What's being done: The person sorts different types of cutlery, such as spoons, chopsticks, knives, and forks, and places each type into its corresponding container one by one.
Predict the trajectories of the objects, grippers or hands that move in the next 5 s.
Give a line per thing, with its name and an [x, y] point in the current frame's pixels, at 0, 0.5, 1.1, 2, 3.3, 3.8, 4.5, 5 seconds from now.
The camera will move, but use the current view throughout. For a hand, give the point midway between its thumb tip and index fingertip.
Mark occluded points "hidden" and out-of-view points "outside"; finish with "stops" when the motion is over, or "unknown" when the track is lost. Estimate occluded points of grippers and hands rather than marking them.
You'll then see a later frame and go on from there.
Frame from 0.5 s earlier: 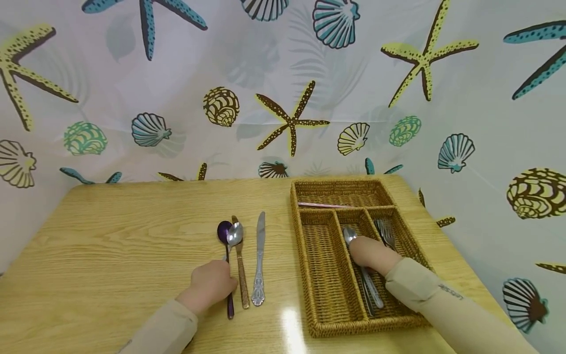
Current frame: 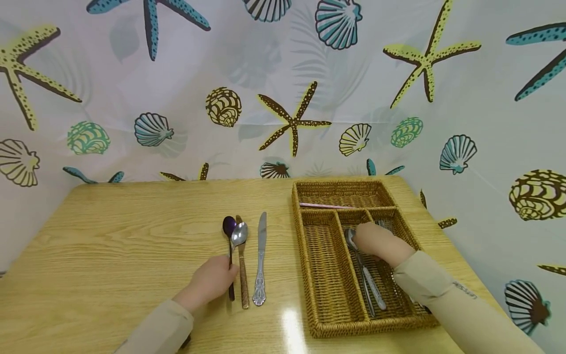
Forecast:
purple spoon: [231, 257] [231, 247] [243, 247] [291, 244] [363, 252] [362, 261] [361, 272] [361, 273]
left hand: [237, 267] [238, 256] [249, 254] [294, 255] [217, 273] [218, 279] [221, 277] [226, 269]

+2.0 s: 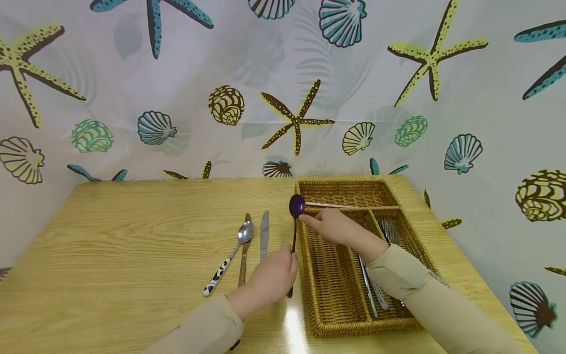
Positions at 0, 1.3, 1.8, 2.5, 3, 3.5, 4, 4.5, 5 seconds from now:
purple spoon: [294, 244] [366, 252] [365, 261] [363, 272] stops
spoon with cow-print handle: [228, 259] [228, 259] [230, 258] [225, 257] [227, 253] [240, 242] [253, 240] [269, 238] [291, 241]
left hand: [296, 254] [219, 271] [221, 277] [223, 275] [228, 268] [245, 258] [260, 256] [275, 255] [296, 259]
right hand: [310, 226] [359, 234] unknown

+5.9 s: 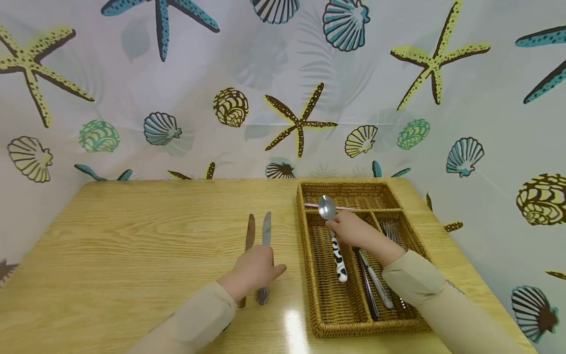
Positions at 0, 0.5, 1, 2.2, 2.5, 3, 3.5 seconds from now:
spoon with cow-print handle: [334, 239] [369, 258] [365, 268] stops
ornate silver knife: [264, 258] [266, 258] [266, 257] [265, 240] [267, 242] [274, 236] [286, 236]
left hand: [282, 268] [266, 269] [269, 270] [271, 255] [274, 249] [278, 241] [290, 241]
right hand: [330, 227] [362, 245] [360, 254] [355, 234] [345, 229] [329, 227] [318, 224]

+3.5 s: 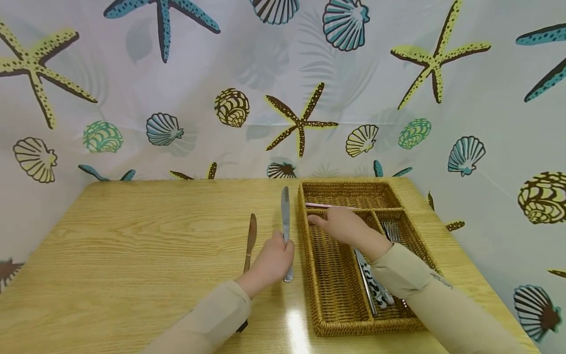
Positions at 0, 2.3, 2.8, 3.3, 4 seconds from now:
ornate silver knife: [287, 235] hidden [325, 274] stops
copper-colored knife: [248, 261] [244, 258] [244, 256] [255, 246] [292, 244]
left hand: [291, 240] [251, 265] [249, 260] [258, 253] [293, 253]

